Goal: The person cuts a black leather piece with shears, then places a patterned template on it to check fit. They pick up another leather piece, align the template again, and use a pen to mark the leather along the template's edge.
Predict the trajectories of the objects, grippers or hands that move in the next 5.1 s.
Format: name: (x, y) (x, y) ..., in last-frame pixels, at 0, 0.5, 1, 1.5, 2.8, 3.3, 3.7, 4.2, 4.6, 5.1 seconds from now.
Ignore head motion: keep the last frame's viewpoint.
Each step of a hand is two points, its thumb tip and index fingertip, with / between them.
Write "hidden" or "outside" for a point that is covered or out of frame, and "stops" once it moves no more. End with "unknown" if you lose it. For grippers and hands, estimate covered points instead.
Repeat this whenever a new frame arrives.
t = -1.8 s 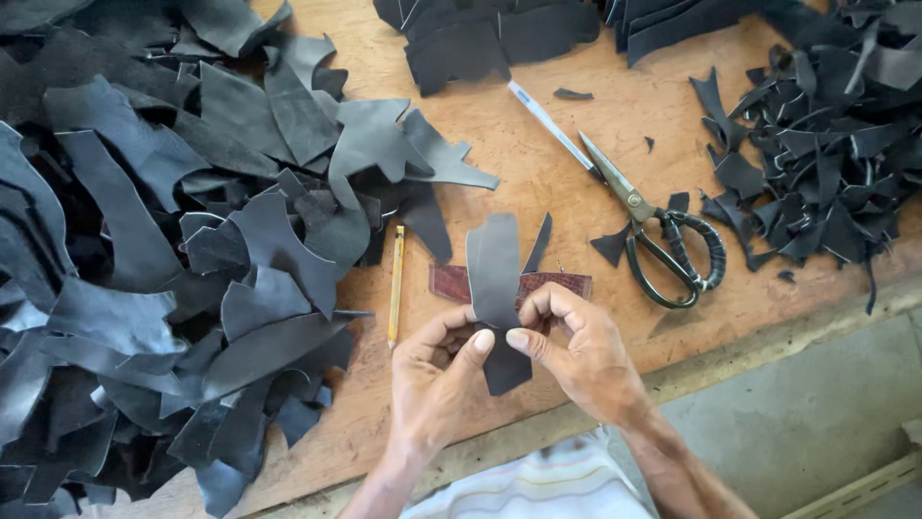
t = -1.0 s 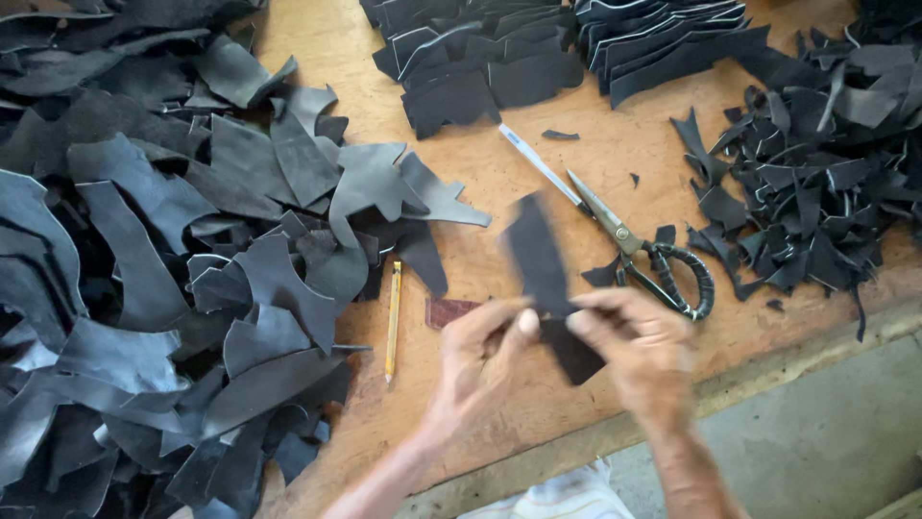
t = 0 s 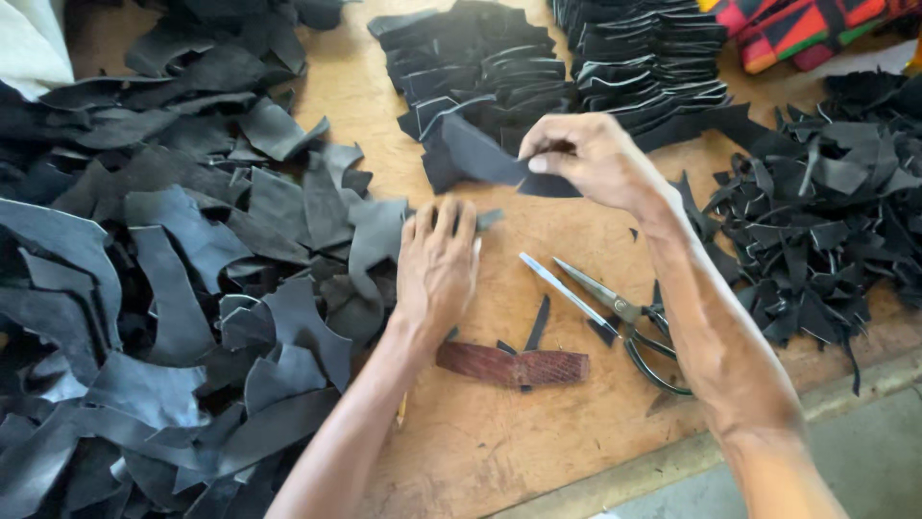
white ballpoint pen: (566, 294) (566, 294) (566, 294) (562, 293) (385, 257) (441, 284) (566, 286) (552, 266) stops
black-handled shears: (631, 320) (631, 320) (631, 320) (639, 330) (483, 434) stops
reddish-brown patterned template: (513, 366) (513, 366) (513, 366) (513, 366) (438, 349) (473, 366) (577, 343) (567, 337) stops
left hand: (479, 242)/(471, 202) (486, 244)/(470, 202) (521, 215)/(500, 160) (518, 270)/(540, 252) (370, 323)/(354, 313) (410, 323)/(399, 315) (530, 311)/(528, 277) (498, 450)/(493, 418) (499, 439)/(489, 408) (396, 387)/(359, 352)
right hand: (521, 160)/(515, 147) (519, 163)/(520, 117) (529, 168)/(509, 135) (623, 342)/(645, 301) (467, 434)/(473, 403) (569, 270)/(575, 219) (676, 249)/(695, 213) (629, 280)/(623, 250) (602, 277)/(601, 234) (408, 327)/(406, 299)

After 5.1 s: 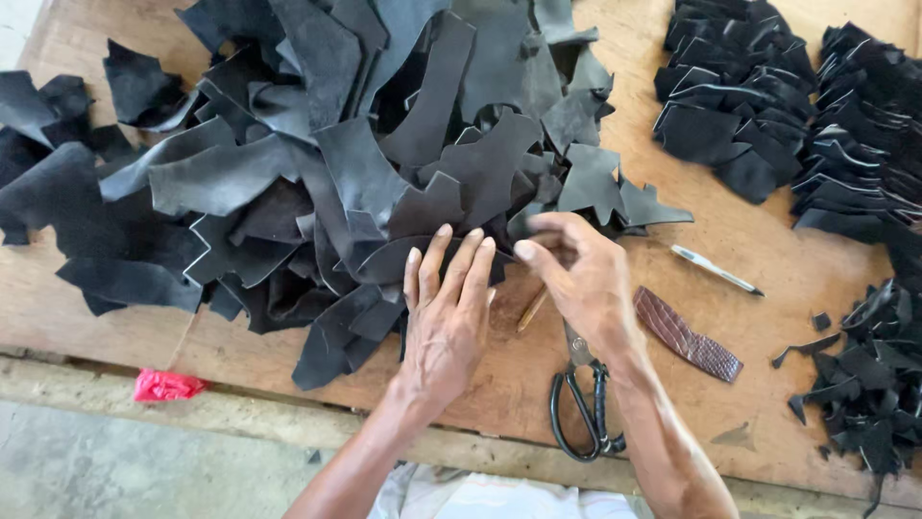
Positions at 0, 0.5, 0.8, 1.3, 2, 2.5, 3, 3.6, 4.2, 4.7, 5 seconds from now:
black-handled shears: (581, 368) (581, 368) (581, 368) (581, 368) (581, 368) (581, 368) (526, 393) (544, 389) stops
reddish-brown patterned template: (687, 337) (687, 337) (687, 337) (687, 337) (687, 337) (687, 337) (687, 337) (725, 355) (645, 375) (636, 356) (634, 356)
small notched black leather piece: (360, 173) (360, 173) (360, 173) (360, 173) (396, 164) (540, 276) (643, 329) (618, 336) (622, 331) (616, 340) (616, 337)
left hand: (489, 295)/(487, 246) (510, 335)/(516, 311) (517, 350)/(525, 327) (499, 364)/(506, 342) (481, 335)/(478, 308) (510, 306)/(521, 292) (580, 322)/(602, 295) (547, 300)/(560, 278) (549, 294)/(559, 271) (543, 295)/(559, 280) (552, 307)/(559, 287)
right hand: (528, 251)/(534, 226) (509, 209)/(518, 205) (531, 170)/(550, 144) (439, 263)/(430, 241) (451, 178)/(449, 152) (579, 341)/(602, 301) (521, 440)/(539, 380) (710, 378)/(735, 361) (627, 395)/(633, 370) (618, 375)/(630, 355) (618, 377)/(629, 354)

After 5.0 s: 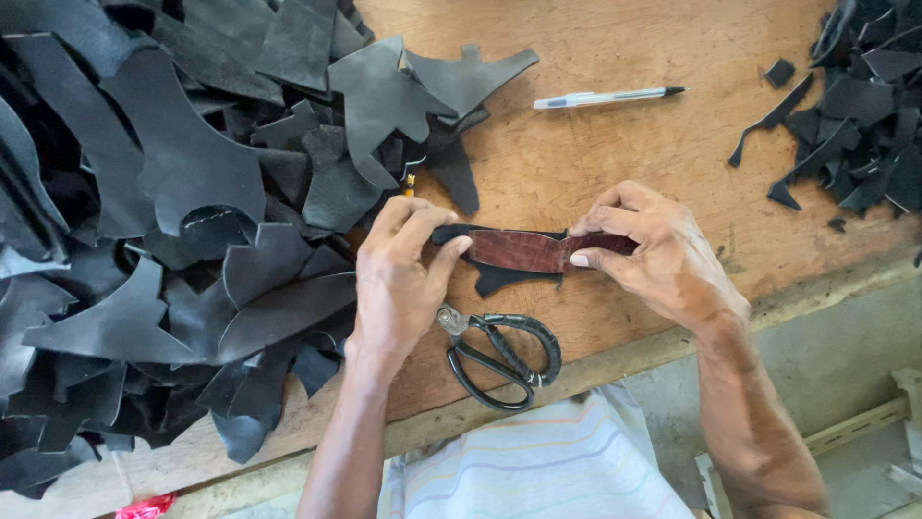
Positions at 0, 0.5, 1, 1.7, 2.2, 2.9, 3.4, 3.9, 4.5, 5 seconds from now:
reddish-brown patterned template: (556, 252) (555, 257) (589, 215) (597, 203) (552, 255) (546, 256) (545, 255) (530, 253) (650, 207) (623, 246)
small notched black leather piece: (498, 264) (496, 265) (502, 260) (502, 256) (495, 267) (496, 273) (494, 275) (491, 274) (523, 259) (518, 258)
left hand: (463, 239)/(454, 217) (459, 247)/(448, 225) (454, 251)/(447, 217) (453, 250)/(463, 210) (442, 243)/(452, 221) (450, 240)/(451, 224) (468, 250)/(446, 223) (468, 251)/(453, 224) (474, 253)/(467, 241) (455, 246)/(461, 234)
right hand: (576, 262)/(577, 232) (577, 288)/(583, 238) (598, 249)/(622, 207) (601, 242)/(629, 198) (578, 282)/(589, 236) (569, 283)/(577, 236) (559, 301)/(571, 232) (528, 287)/(523, 241) (629, 225)/(648, 192) (647, 268)/(628, 225)

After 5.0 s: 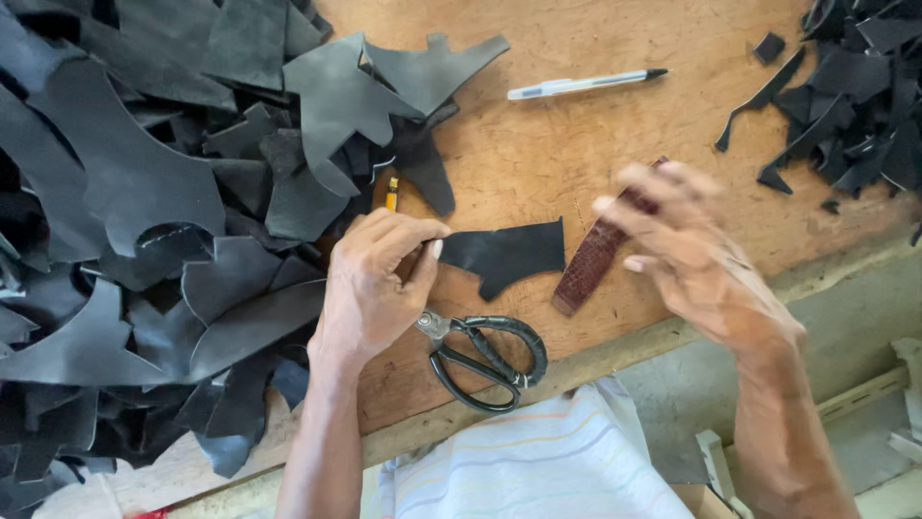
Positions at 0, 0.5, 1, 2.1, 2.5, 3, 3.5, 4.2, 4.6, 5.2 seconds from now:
reddish-brown patterned template: (608, 238) (567, 253) (552, 245) (626, 225) (655, 230) (549, 254) stops
left hand: (436, 245)/(441, 232) (433, 245)/(435, 231) (433, 251)/(436, 235) (432, 248)/(439, 231) (435, 252)/(441, 238) (439, 247)/(441, 234) (572, 349)/(538, 278) (518, 345)/(497, 268) stops
right hand: (637, 256)/(615, 214) (587, 264)/(589, 227) (574, 277)/(575, 216) (631, 243)/(613, 211) (656, 243)/(663, 214) (557, 255)/(554, 238) (552, 254)/(554, 237) (591, 287)/(595, 233) (592, 281)/(599, 227) (597, 274)/(604, 225)

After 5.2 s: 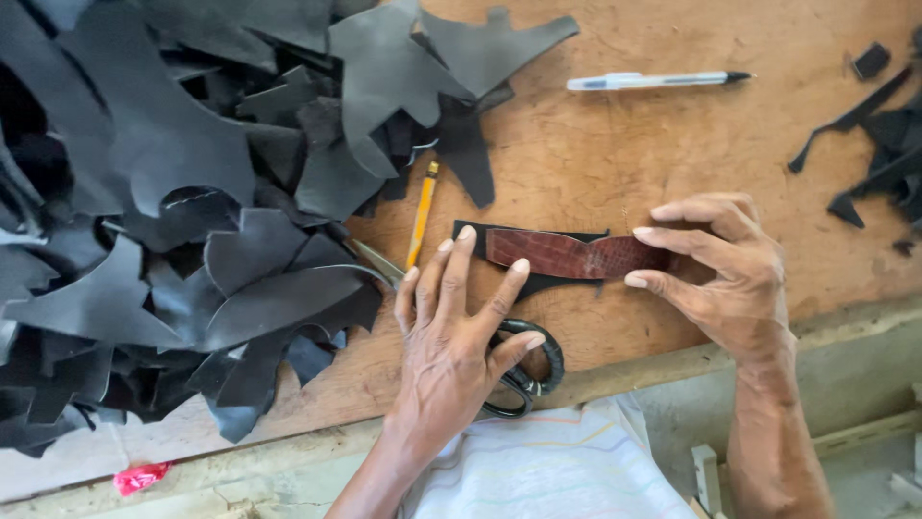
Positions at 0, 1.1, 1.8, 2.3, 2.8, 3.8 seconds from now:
left hand: (537, 341)/(522, 267) (549, 345)/(532, 274) (547, 349)/(527, 278) (536, 349)/(521, 280) (543, 351)/(527, 281) (559, 331)/(558, 265)

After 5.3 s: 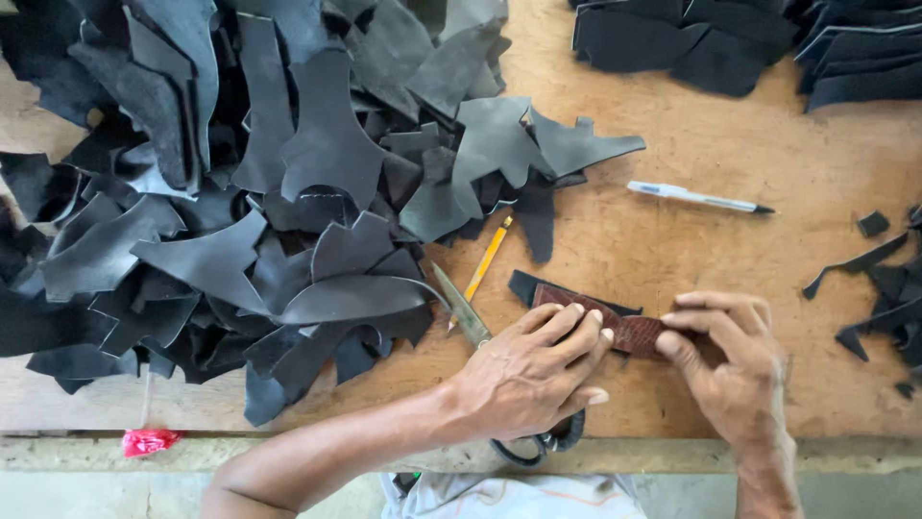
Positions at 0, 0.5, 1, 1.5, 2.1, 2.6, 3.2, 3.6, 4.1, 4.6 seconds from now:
reddish-brown patterned template: (608, 324) (615, 309) (628, 304) (603, 275) (659, 294) (644, 271) (669, 290) (669, 298) (638, 286) (646, 301)
small rounded dark leather scrap: (435, 208) (440, 142) (519, 147) (533, 73) (533, 73) (533, 73) (533, 73) (533, 73) (533, 73) hidden
small jagged black leather scrap: hidden hidden hidden (455, 153) (541, 192) hidden hidden hidden hidden hidden
large curved black leather scrap: (327, 137) (327, 137) (327, 137) (327, 137) (327, 137) (372, 166) (427, 158) (363, 61) (305, 167) (305, 167)
angular black leather scrap: hidden hidden hidden hidden hidden hidden (474, 77) (336, 125) (174, 181) (174, 181)
pointed black leather scrap: hidden hidden hidden hidden hidden hidden hidden hidden (492, 158) (528, 61)
left hand: (596, 399)/(599, 333) (625, 389)/(625, 342) (622, 381)/(627, 338) (643, 372)/(634, 340) (667, 371)/(659, 336) (676, 365)/(680, 339) (678, 367)/(679, 338) (665, 375)/(668, 335) (656, 377)/(644, 352) (642, 384)/(639, 353)
right hand: (652, 336)/(668, 311) (481, 189)/(457, 178) (514, 124)/(496, 95) (426, 174)/(437, 136) (530, 183)/(549, 168) (457, 195)/(422, 107) (486, 110)/(480, 47) (482, 80)/(445, 32) (471, 173)/(474, 127) (532, 56)/(505, 39)

